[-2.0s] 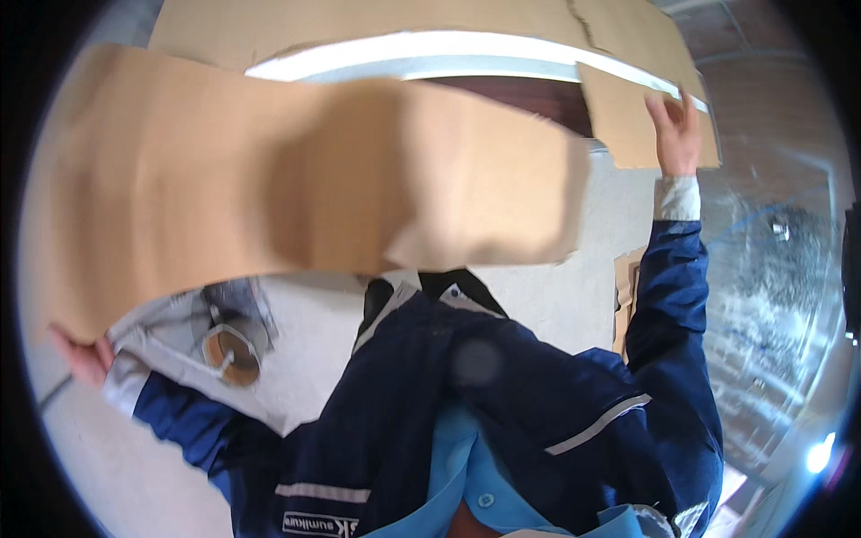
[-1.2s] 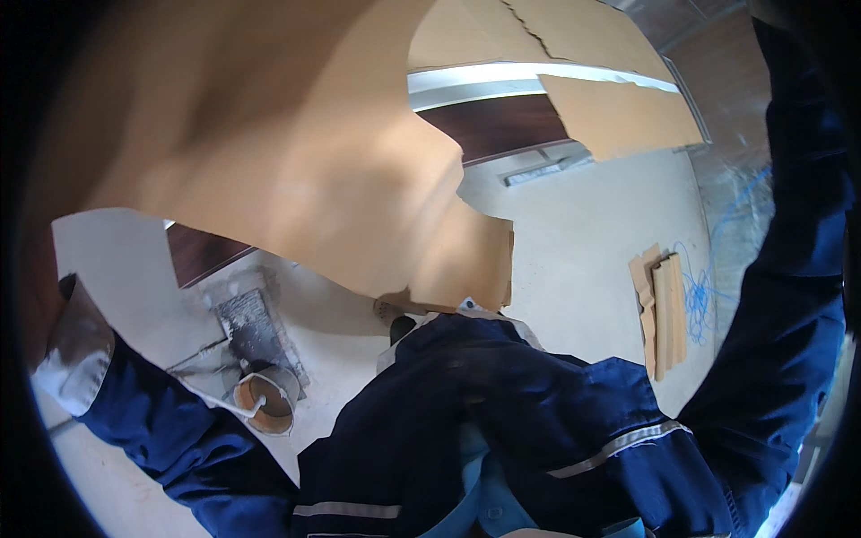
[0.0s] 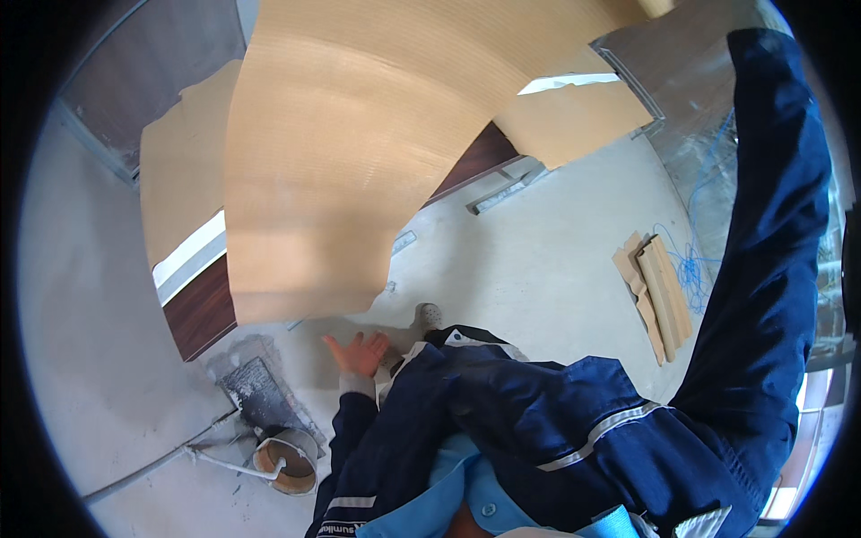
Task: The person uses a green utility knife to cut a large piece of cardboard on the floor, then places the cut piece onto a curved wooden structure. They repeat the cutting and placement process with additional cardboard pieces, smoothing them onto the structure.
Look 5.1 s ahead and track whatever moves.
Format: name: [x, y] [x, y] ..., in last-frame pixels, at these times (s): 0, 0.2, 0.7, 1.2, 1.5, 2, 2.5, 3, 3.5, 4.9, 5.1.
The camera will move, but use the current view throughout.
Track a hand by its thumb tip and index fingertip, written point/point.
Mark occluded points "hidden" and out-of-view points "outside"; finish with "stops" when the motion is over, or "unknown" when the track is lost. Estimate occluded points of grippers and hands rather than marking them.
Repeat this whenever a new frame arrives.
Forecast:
wide brown corrugated cardboard sheet: [357, 128] [368, 115] [419, 173] [410, 187] [392, 185] [348, 218] [310, 274] [391, 321] [362, 302] [389, 167] [520, 113]
left hand: [323, 334]/[364, 329] [325, 306]/[355, 288] [242, 434]/[246, 416] [201, 412]/[207, 406] [198, 412]/[203, 407] [193, 417]/[206, 411] [206, 414]/[209, 423] [237, 276]/[203, 270] [313, 251]/[280, 227] [217, 259]/[185, 254] [379, 189]/[350, 161]

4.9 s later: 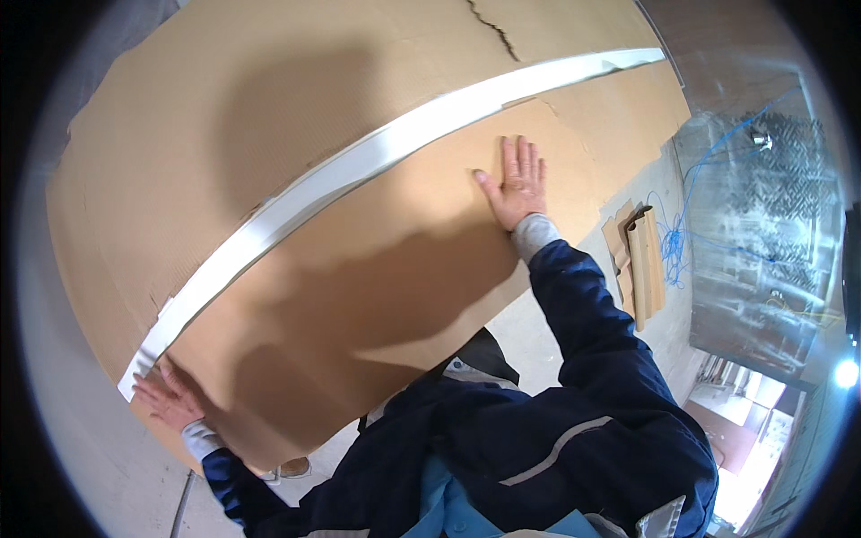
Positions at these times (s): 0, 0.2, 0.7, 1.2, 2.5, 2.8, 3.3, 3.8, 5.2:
wide brown corrugated cardboard sheet: [363, 289] [523, 187] stops
long narrow brown cardboard strip: [622, 121] [622, 121] [622, 121] [622, 121] [622, 121] [635, 104] [628, 109] hidden [565, 153]
left hand: [172, 362]/[138, 366] [346, 260]/[298, 228] unknown
right hand: [477, 175]/[510, 137] [467, 173]/[502, 136] [521, 163]/[530, 121] [601, 103]/[610, 82] [632, 94]/[636, 71] [645, 75]/[653, 66] [653, 65]/[661, 68] [620, 36]/[624, 19] [606, 35]/[612, 21]

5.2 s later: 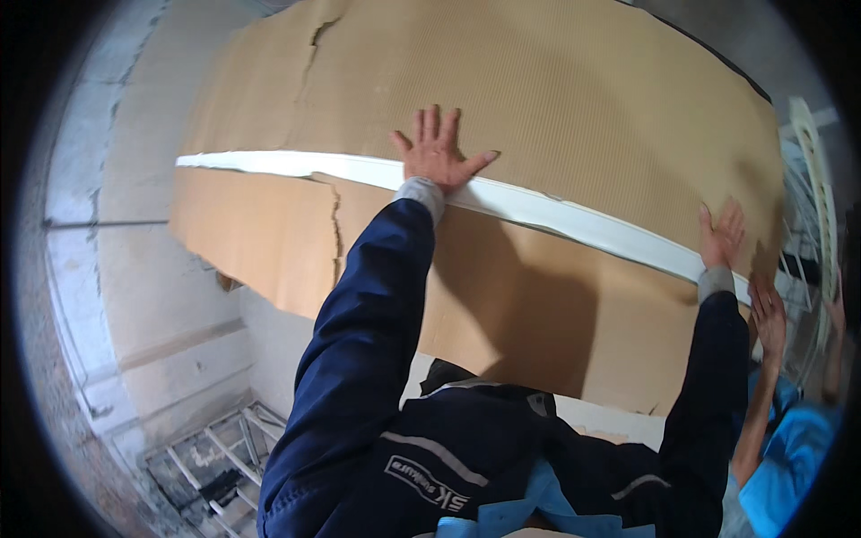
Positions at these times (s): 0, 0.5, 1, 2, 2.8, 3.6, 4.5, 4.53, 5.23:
long white ribbed plastic panel: [811, 168] [811, 168] [811, 168] [572, 151] [585, 163] [603, 164] [563, 149] stops
left hand: [491, 158]/[451, 108] [497, 158]/[455, 106] [476, 170]/[423, 123] [458, 169]/[370, 150] [471, 165]/[424, 91] [487, 173]/[486, 99] [465, 252]/[415, 199] [465, 253]/[417, 200] [416, 225]/[392, 183]
right hand: [700, 208]/[731, 195] [675, 199]/[707, 189] [664, 205]/[687, 173] [611, 184]/[607, 134] [593, 228]/[605, 213] [734, 265]/[742, 261] [527, 299]/[546, 251] [526, 299]/[545, 251] [514, 284]/[535, 235]

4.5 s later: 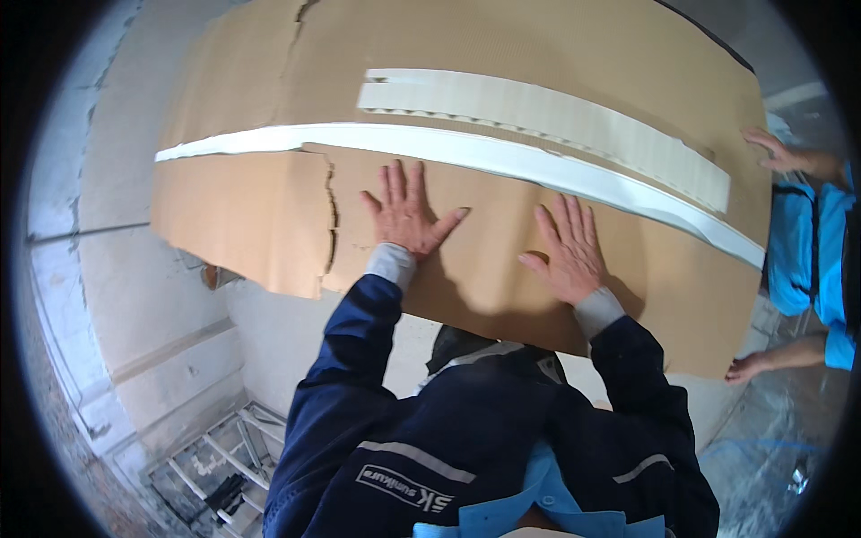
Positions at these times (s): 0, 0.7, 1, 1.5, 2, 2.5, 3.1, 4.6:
long narrow brown cardboard strip: [498, 256] [498, 256] [498, 256] [498, 256] [498, 256] [498, 256] [498, 256] [546, 229]
left hand: [463, 213]/[411, 163] [410, 188]/[385, 147] [401, 179]/[368, 137] [343, 169]/[305, 149] [346, 216]/[296, 187] [344, 216]/[299, 191] [325, 206]/[288, 184] [355, 266]/[358, 265]
right hand: [527, 256]/[543, 207] [514, 242]/[533, 193] [520, 243]/[536, 194] [519, 244]/[540, 197] [517, 243]/[540, 197] [506, 203]/[522, 178] [515, 211]/[550, 171] [725, 366]/[719, 365]

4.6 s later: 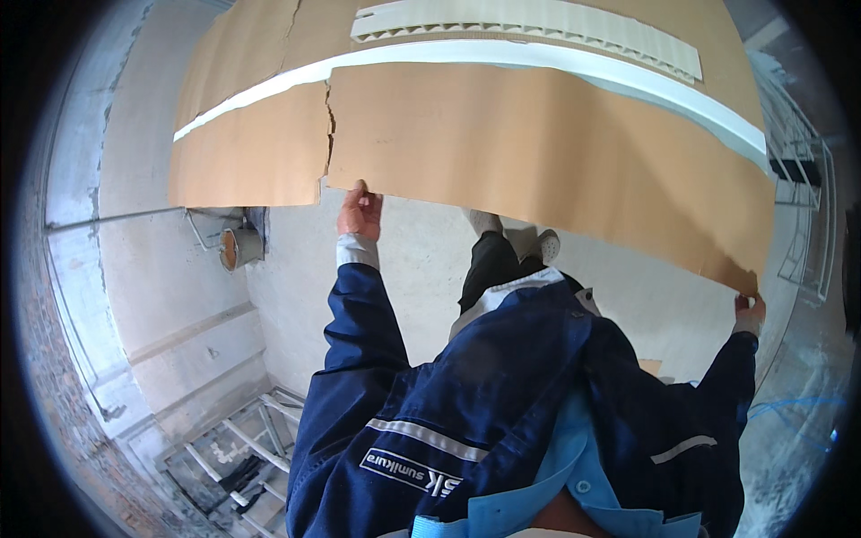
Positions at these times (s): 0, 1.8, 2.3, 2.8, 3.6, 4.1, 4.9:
long narrow brown cardboard strip: [545, 148] outside [551, 159] [515, 160] [553, 191] [580, 210] [579, 226]
left hand: [356, 183]/[359, 183] [322, 227]/[345, 183] [287, 252]/[297, 224] [269, 195]/[264, 193] [475, 120]/[433, 66] [444, 122]/[411, 87] [436, 124]/[403, 92]

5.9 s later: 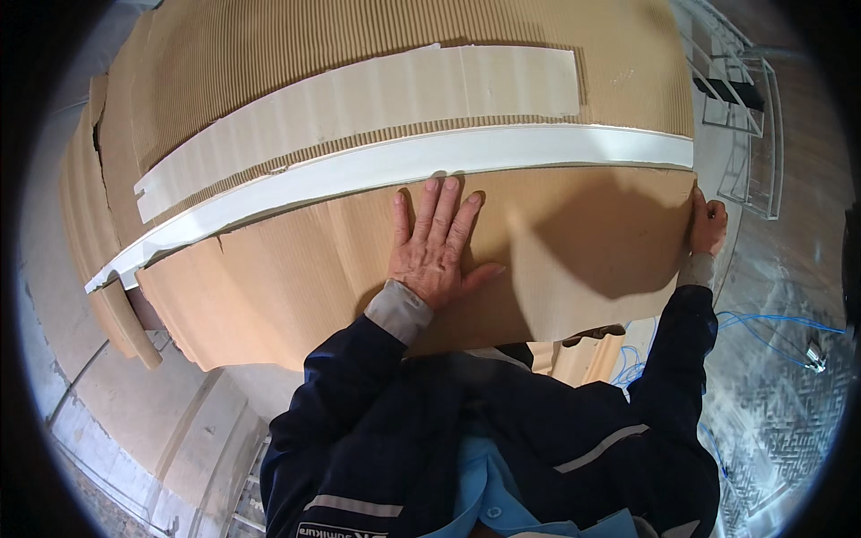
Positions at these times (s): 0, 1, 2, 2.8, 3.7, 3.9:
long narrow brown cardboard strip: [437, 262] [454, 255] [360, 245] stops
left hand: [493, 270]/[473, 192] [486, 263]/[467, 191] [278, 257]/[221, 233] [290, 263]/[239, 226] [192, 282]/[168, 279] [178, 279]/[156, 280]
right hand: [694, 190]/[703, 212] [525, 219]/[568, 170] [562, 200]/[592, 160] [354, 269]/[343, 220] [266, 273]/[252, 227] [264, 273]/[249, 228]

